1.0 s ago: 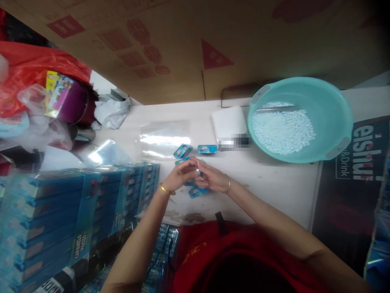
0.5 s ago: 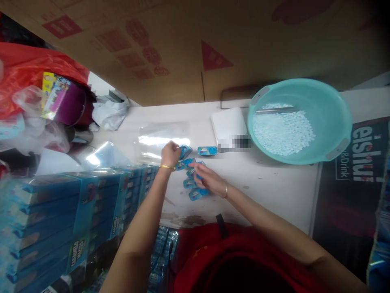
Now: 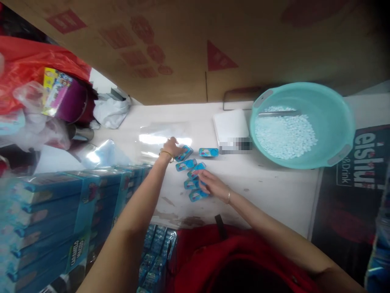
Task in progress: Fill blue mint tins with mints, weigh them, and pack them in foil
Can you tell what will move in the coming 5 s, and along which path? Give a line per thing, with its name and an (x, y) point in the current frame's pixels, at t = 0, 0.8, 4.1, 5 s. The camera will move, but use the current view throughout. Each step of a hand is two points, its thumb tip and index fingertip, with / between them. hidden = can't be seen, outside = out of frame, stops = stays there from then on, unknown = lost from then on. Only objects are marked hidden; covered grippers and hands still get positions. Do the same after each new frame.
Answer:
left hand: (186, 150)/(178, 144) (186, 160)/(184, 149) outside unknown
right hand: (199, 173)/(195, 176) (225, 176)/(224, 169) unknown

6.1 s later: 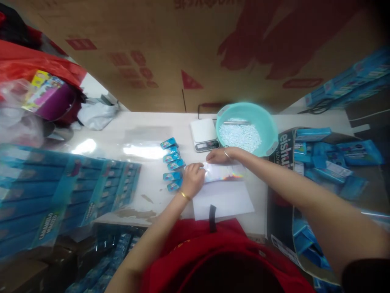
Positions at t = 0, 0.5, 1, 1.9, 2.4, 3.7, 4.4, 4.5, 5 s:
left hand: (205, 173)/(205, 174) (179, 162)/(175, 165) (165, 143)/(164, 145) (168, 143)/(154, 137) (208, 168)/(207, 168) (177, 155)/(175, 158) (169, 152)/(158, 151) (169, 152)/(156, 151) (202, 163)/(203, 158)
right hand: (210, 163)/(210, 166) (194, 157)/(192, 163) (177, 137)/(179, 140) (189, 152)/(185, 147) (218, 170)/(217, 163) (192, 151)/(193, 156) (180, 150)/(181, 151) (180, 151)/(180, 153) (216, 175)/(216, 170)

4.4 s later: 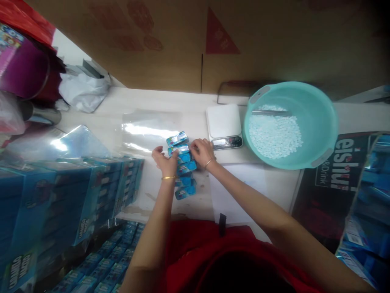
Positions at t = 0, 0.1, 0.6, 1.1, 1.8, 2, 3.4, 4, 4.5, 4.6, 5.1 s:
holographic label sheet, partly peeled: (238, 194) (238, 194) (241, 193) (243, 194) (251, 203) (251, 203) (246, 200) (256, 201) (257, 199) (260, 206) (254, 203)
left hand: (177, 150)/(163, 147) (177, 150)/(160, 146) (220, 168)/(221, 161) (222, 171)/(222, 169) (209, 176)/(200, 179) (188, 167)/(182, 170) (216, 167)/(216, 160) (232, 177)/(231, 175) (229, 191)/(225, 192) (215, 186)/(208, 187) (188, 172)/(182, 173)
right hand: (192, 148)/(192, 149) (191, 150)/(191, 151) (234, 181)/(234, 174) (230, 168)/(230, 171) (233, 172)/(223, 170) (206, 165)/(207, 170) (232, 175)/(231, 177) (238, 173)/(237, 176) (236, 169)/(234, 169) (232, 174)/(228, 168) (209, 178)/(209, 181)

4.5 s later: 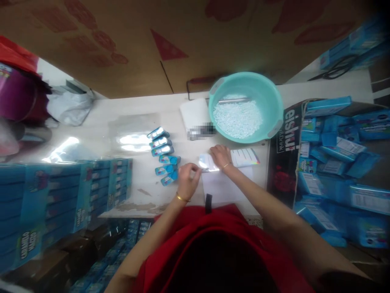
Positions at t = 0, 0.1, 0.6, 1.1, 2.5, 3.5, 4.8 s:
left hand: (199, 168)/(197, 170) (185, 164)/(182, 167) (165, 159)/(161, 162) (165, 160)/(164, 162) (209, 165)/(208, 164) (201, 166)/(200, 166) (165, 170)/(153, 168)
right hand: (209, 153)/(209, 153) (202, 155)/(201, 152) (182, 160)/(184, 164) (179, 161)/(181, 165) (211, 175)/(211, 165) (208, 153)/(210, 156) (175, 168)/(179, 169)

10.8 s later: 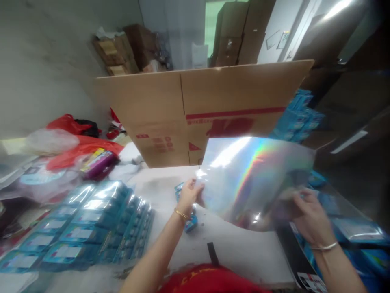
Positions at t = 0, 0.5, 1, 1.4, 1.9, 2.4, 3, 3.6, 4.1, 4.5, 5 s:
full holographic label sheet: (253, 182) (216, 219) (232, 220) (228, 227) (222, 229) (222, 231) (227, 235) (239, 240) (233, 236) (236, 233) (236, 233)
left hand: (204, 181)/(201, 178) (247, 200)/(244, 194) (246, 183)/(243, 180) (241, 193)/(234, 196) (229, 208)/(221, 217) (235, 204)/(230, 210) (246, 191)/(243, 196) (248, 185)/(248, 184) (254, 194)/(252, 195) (214, 207)/(209, 211) (193, 219)/(192, 222)

